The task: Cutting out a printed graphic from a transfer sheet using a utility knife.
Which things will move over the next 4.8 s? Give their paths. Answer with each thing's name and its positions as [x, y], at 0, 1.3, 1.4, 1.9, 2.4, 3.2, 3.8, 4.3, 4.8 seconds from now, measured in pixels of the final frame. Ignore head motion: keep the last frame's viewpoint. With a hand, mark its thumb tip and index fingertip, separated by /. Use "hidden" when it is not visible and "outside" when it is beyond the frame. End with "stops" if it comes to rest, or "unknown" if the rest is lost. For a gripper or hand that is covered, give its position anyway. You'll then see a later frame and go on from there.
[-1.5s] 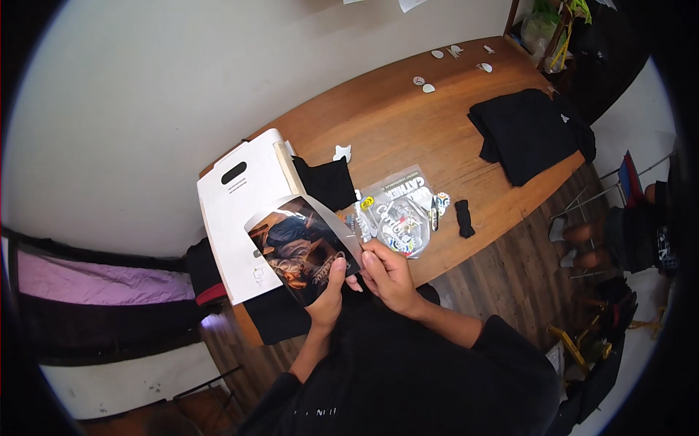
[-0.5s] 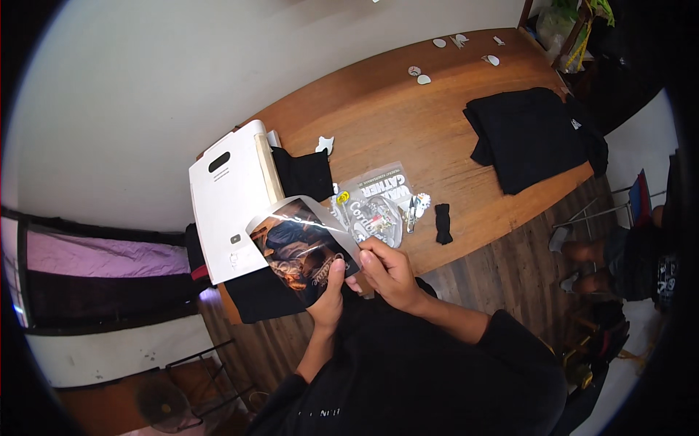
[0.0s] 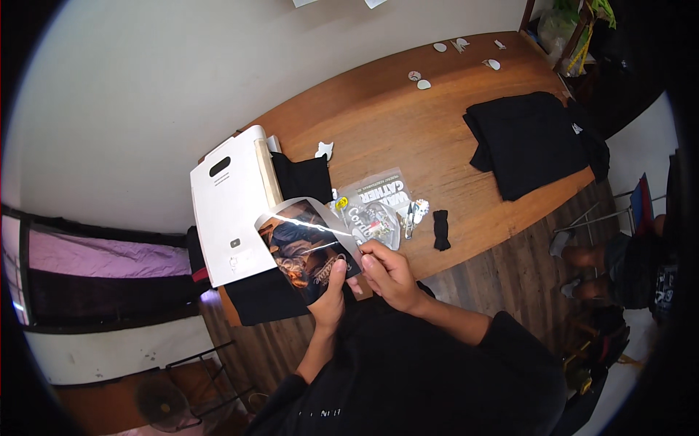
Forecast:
printed transfer sheet with dark graphic: [308, 249] [217, 283] [213, 284] [212, 283] [212, 283] [236, 266] [235, 273] [238, 279] [237, 281]
small red utility knife: [362, 249] [256, 294] [251, 296] [237, 302] [237, 301] [278, 276] [276, 283] [279, 291] [274, 293]
left hand: [334, 261]/[326, 248] [236, 296]/[233, 287] [230, 297]/[227, 287] unknown
right hand: [359, 260]/[350, 260] [250, 299]/[251, 290] [245, 301]/[246, 291] [231, 308]/[233, 298] [232, 307]/[234, 296] [276, 285]/[276, 279] [273, 290]/[275, 287] [275, 298]/[275, 294] [272, 299]/[273, 296]

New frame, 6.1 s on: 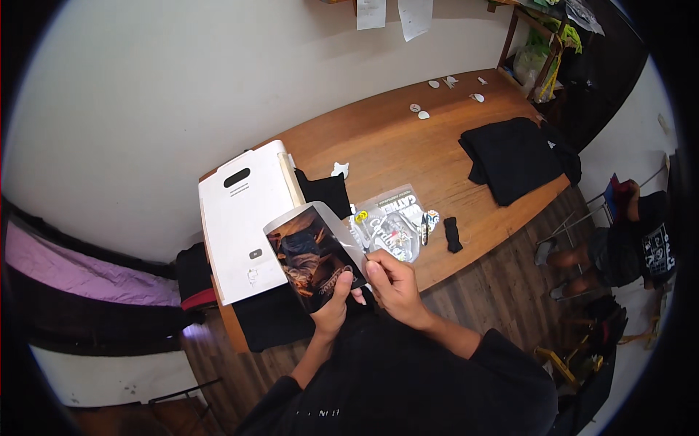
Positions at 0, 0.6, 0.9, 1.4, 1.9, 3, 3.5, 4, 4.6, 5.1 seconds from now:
printed transfer sheet with dark graphic: [313, 256] [318, 255] [320, 256] [323, 259] [323, 264] [324, 256] [324, 254] [331, 256] stops
small red utility knife: [367, 257] [372, 257] [373, 259] [375, 263] [375, 266] [373, 256] [375, 254] [377, 253] stops
left hand: [341, 271]/[338, 265] [345, 273]/[336, 260] [345, 275]/[335, 259] [349, 277]/[344, 269] [350, 281]/[344, 274] [350, 274]/[337, 257] [350, 270]/[343, 263] [355, 271]/[349, 264] [361, 271]/[356, 265] [357, 270]/[355, 265]
right hand: [366, 261]/[361, 267] [371, 264]/[366, 265] [372, 266]/[368, 267] [374, 268]/[370, 271] [375, 272]/[370, 274] [370, 264]/[367, 264] [372, 260]/[368, 263] [377, 258]/[372, 264] stops

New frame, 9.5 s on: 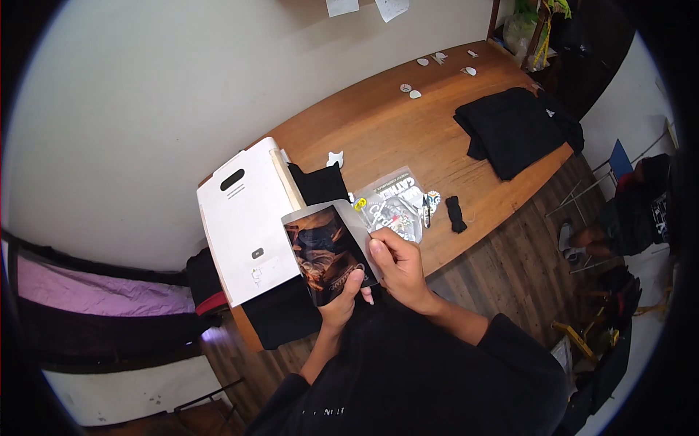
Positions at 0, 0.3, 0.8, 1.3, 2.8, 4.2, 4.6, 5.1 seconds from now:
small red utility knife: [371, 235] [372, 237] [371, 239] [370, 238] [378, 237] [378, 255] [365, 257] [365, 257]
right hand: [370, 240]/[364, 247] [370, 242]/[364, 249] [369, 246]/[364, 252] [366, 243]/[362, 251] [380, 234]/[369, 244] [374, 262]/[361, 250] [361, 266]/[356, 263] [364, 263]/[357, 265]

